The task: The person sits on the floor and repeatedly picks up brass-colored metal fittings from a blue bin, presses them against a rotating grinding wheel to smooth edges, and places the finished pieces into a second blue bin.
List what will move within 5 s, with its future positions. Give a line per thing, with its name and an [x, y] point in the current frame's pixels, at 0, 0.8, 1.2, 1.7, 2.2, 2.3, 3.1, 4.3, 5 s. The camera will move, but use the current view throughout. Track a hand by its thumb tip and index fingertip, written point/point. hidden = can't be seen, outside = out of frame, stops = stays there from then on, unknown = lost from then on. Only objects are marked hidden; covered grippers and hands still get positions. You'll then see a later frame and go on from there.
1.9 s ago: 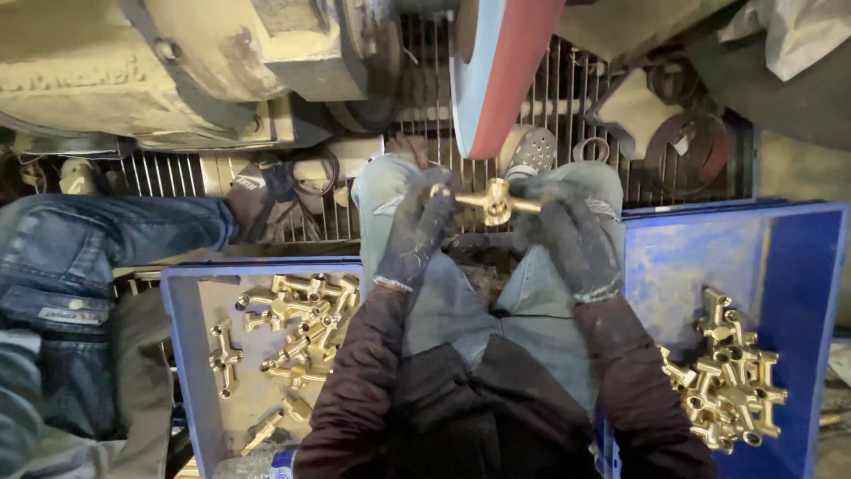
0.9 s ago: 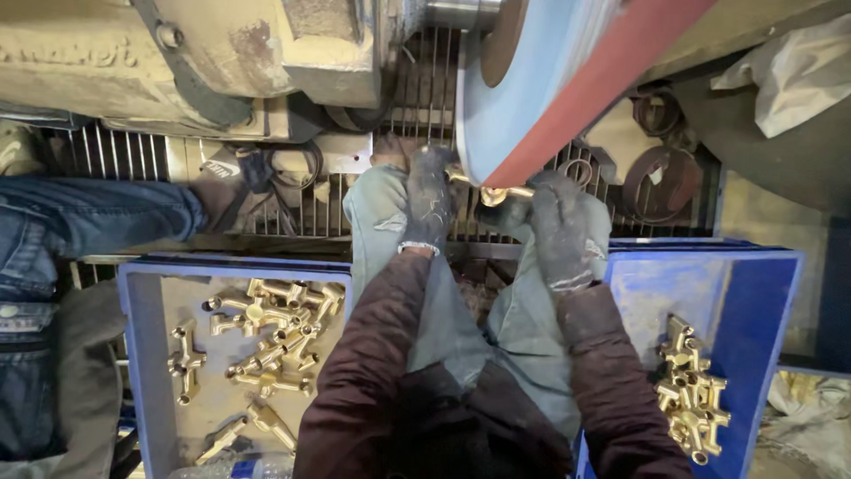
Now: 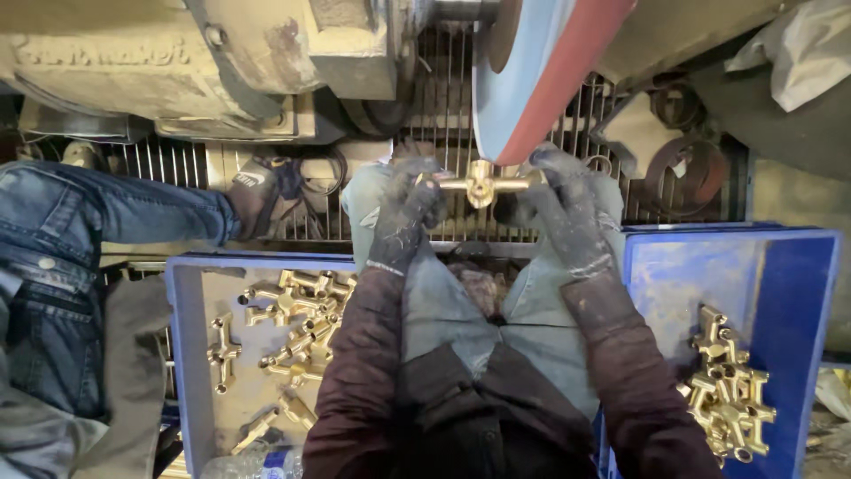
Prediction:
brass faucet fitting: [480, 184] [472, 164] [472, 165] [477, 184] [500, 176] [494, 174] [521, 228] [487, 181] [500, 175]
left hand: [431, 181]/[435, 168] [429, 151]/[438, 149] [428, 149]/[438, 161] [444, 195]/[447, 189] [446, 159]/[456, 172] [440, 156]/[452, 170] [441, 219]/[452, 204] [442, 138]/[460, 142] [444, 158]/[455, 168]
right hand: [533, 184]/[537, 161] [531, 169]/[518, 156] [531, 167]/[513, 171] [521, 167]/[508, 179] [544, 161]/[533, 166] [541, 169]/[531, 169] [563, 202]/[551, 188] [543, 192]/[544, 182] [558, 147]/[539, 179]

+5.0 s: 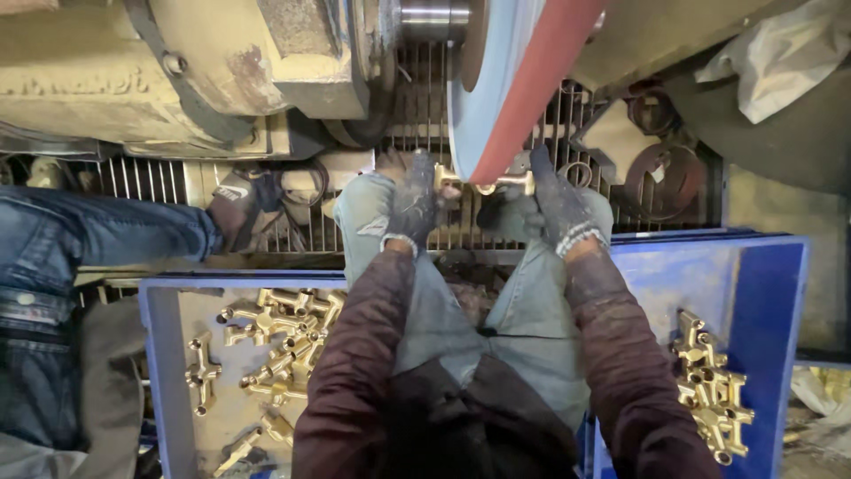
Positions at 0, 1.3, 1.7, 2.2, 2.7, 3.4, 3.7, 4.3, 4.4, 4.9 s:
brass faucet fitting: [484, 182] [462, 175] [453, 180] [485, 200] [476, 184] [506, 215] [528, 228] [482, 204] [485, 196] [476, 186]
left hand: [428, 165]/[439, 175] [420, 171]/[428, 154] [423, 190]/[425, 187] [432, 200]/[441, 208] [424, 168]/[436, 166] [458, 225]/[462, 212] [440, 254]/[436, 204] [458, 193]/[462, 193] [456, 192]/[460, 194] [457, 175]/[457, 181]
right hand: [541, 154]/[523, 185] [522, 175]/[504, 173] [497, 170]/[484, 175] [531, 187]/[519, 195] [523, 186]/[514, 179] [495, 244]/[492, 238] [520, 254]/[531, 225] [488, 227]/[488, 177] [490, 208]/[486, 168] [487, 198]/[484, 179]

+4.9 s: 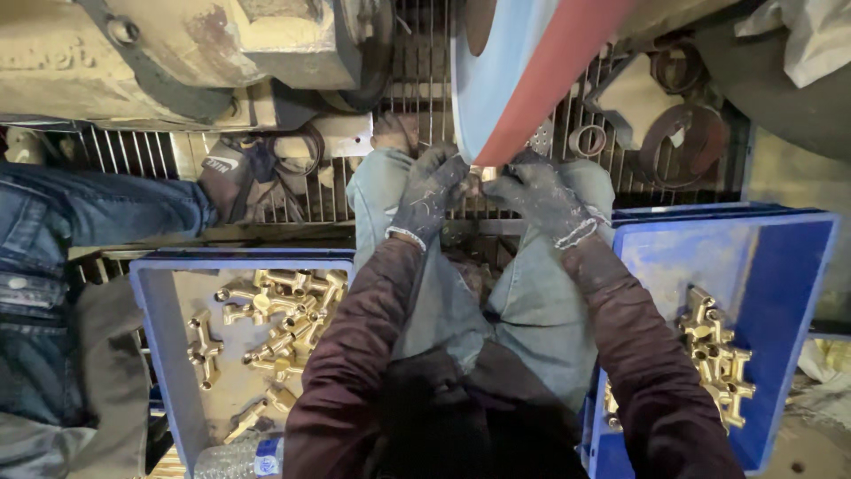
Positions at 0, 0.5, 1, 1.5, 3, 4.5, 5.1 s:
brass faucet fitting: [484, 172] [490, 176] [493, 182] [479, 183] [489, 177] [252, 332] hidden
left hand: [464, 160]/[463, 167] [466, 162]/[461, 173] [465, 167]/[463, 176] [456, 158]/[455, 168] [462, 165]/[460, 170] [237, 356]/[247, 342] [480, 294]/[479, 285]
right hand: [495, 185]/[493, 163] [504, 171]/[494, 165] [494, 183]/[491, 156] [496, 166]/[492, 172] [501, 172]/[491, 158] [474, 258]/[461, 244] [461, 320]/[460, 288]

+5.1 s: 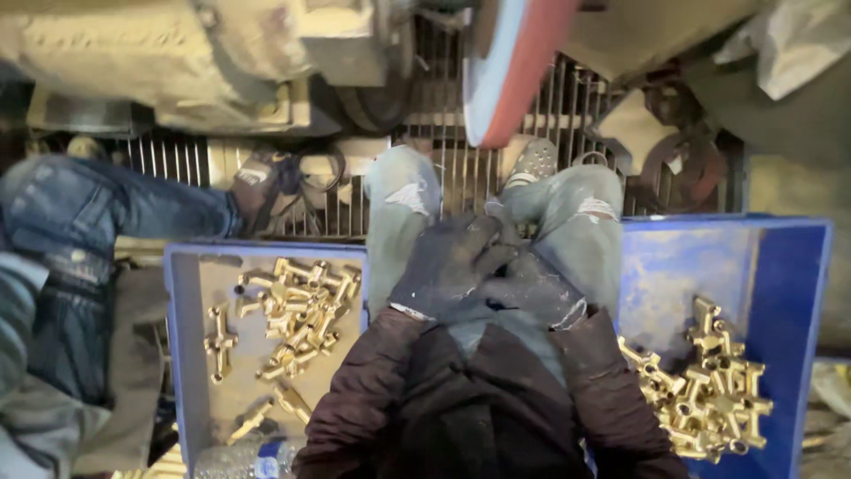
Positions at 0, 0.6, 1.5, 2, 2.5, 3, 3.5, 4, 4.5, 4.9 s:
brass faucet fitting: hidden hidden [620, 377] [681, 332] [615, 223] [510, 204] [517, 176] [505, 167] [507, 164] [513, 160]
left hand: [500, 257]/[499, 253] [492, 229]/[497, 206] [480, 205]/[482, 201] [478, 196]/[486, 192] [484, 203]/[497, 224] [464, 204]/[463, 177] [465, 168]/[466, 150] [452, 139]/[461, 132] [449, 148]/[464, 150] [457, 144]/[467, 169]
right hand: [480, 291]/[481, 259] [503, 264]/[498, 230] [632, 360]/[632, 347] [672, 329]/[673, 327] [639, 219]/[623, 203] [552, 218]/[550, 190] [568, 180]/[556, 168] [539, 172]/[541, 153] [552, 148]/[543, 137] [564, 138]/[548, 169]

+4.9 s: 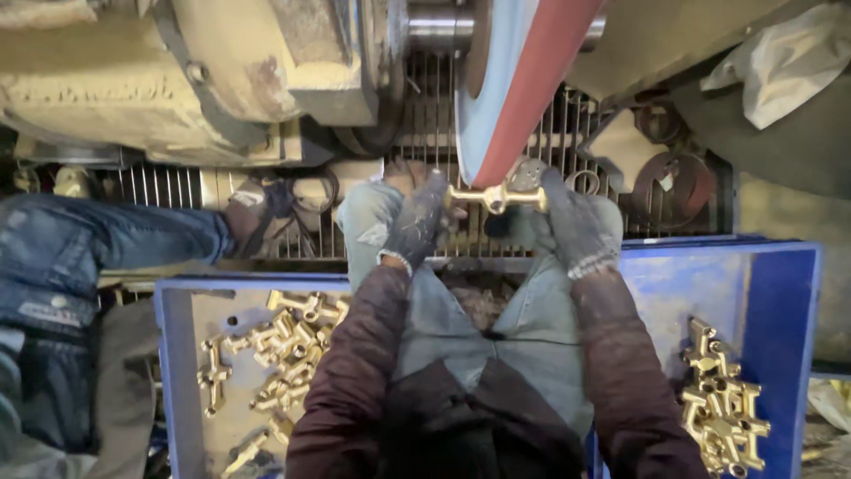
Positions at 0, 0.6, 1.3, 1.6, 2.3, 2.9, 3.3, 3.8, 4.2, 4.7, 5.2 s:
brass faucet fitting: [495, 197] [472, 205] [462, 194] [462, 201] [494, 199] [498, 204] [515, 252] [485, 238] [492, 203] [487, 201] [492, 207]
left hand: [438, 181]/[450, 204] [427, 210]/[430, 200] [416, 178]/[423, 178] [435, 206]/[435, 201] [442, 189]/[450, 201] [455, 176]/[473, 196] [452, 249]/[459, 230] [437, 218]/[438, 202] [438, 187]/[441, 181] [432, 171]/[449, 171] [431, 184]/[448, 206]
right hand: [544, 177]/[530, 205] [524, 201]/[525, 188] [525, 193]/[508, 191] [508, 190]/[496, 197] [542, 195]/[527, 200] [509, 220]/[517, 204] [550, 222]/[520, 222] [536, 250]/[530, 235] [534, 195]/[524, 183] [529, 217]/[525, 199] [543, 181]/[534, 218]

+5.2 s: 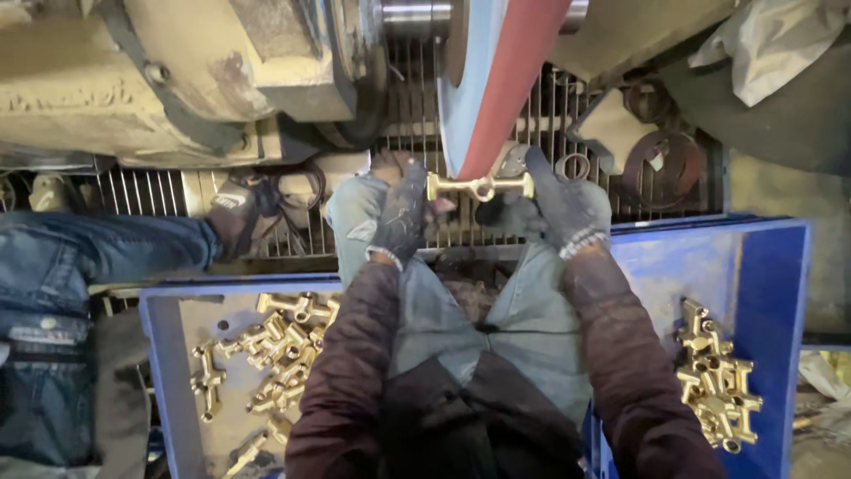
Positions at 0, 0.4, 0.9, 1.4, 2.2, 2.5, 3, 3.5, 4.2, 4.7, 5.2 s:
brass faucet fitting: [481, 186] [454, 191] [448, 180] [456, 171] [486, 184] [477, 182] [479, 194] [531, 215] [487, 208] [487, 187] [477, 187]
left hand: [417, 163]/[435, 186] [409, 190]/[414, 177] [429, 192]/[424, 174] [405, 159]/[414, 160] [431, 179]/[440, 187] [419, 170]/[433, 169] [439, 173]/[453, 188] [425, 230]/[427, 202] [460, 201]/[465, 195] [456, 173]/[452, 183] [452, 174]/[451, 184]
right hand: [534, 157]/[525, 197] [515, 190]/[513, 176] [485, 172]/[482, 162] [517, 170]/[508, 172] [529, 171]/[516, 176] [523, 166]/[513, 165] [509, 215]/[509, 208] [532, 240]/[534, 207] [486, 226]/[486, 185] [487, 184]/[482, 165] [496, 184]/[490, 188]

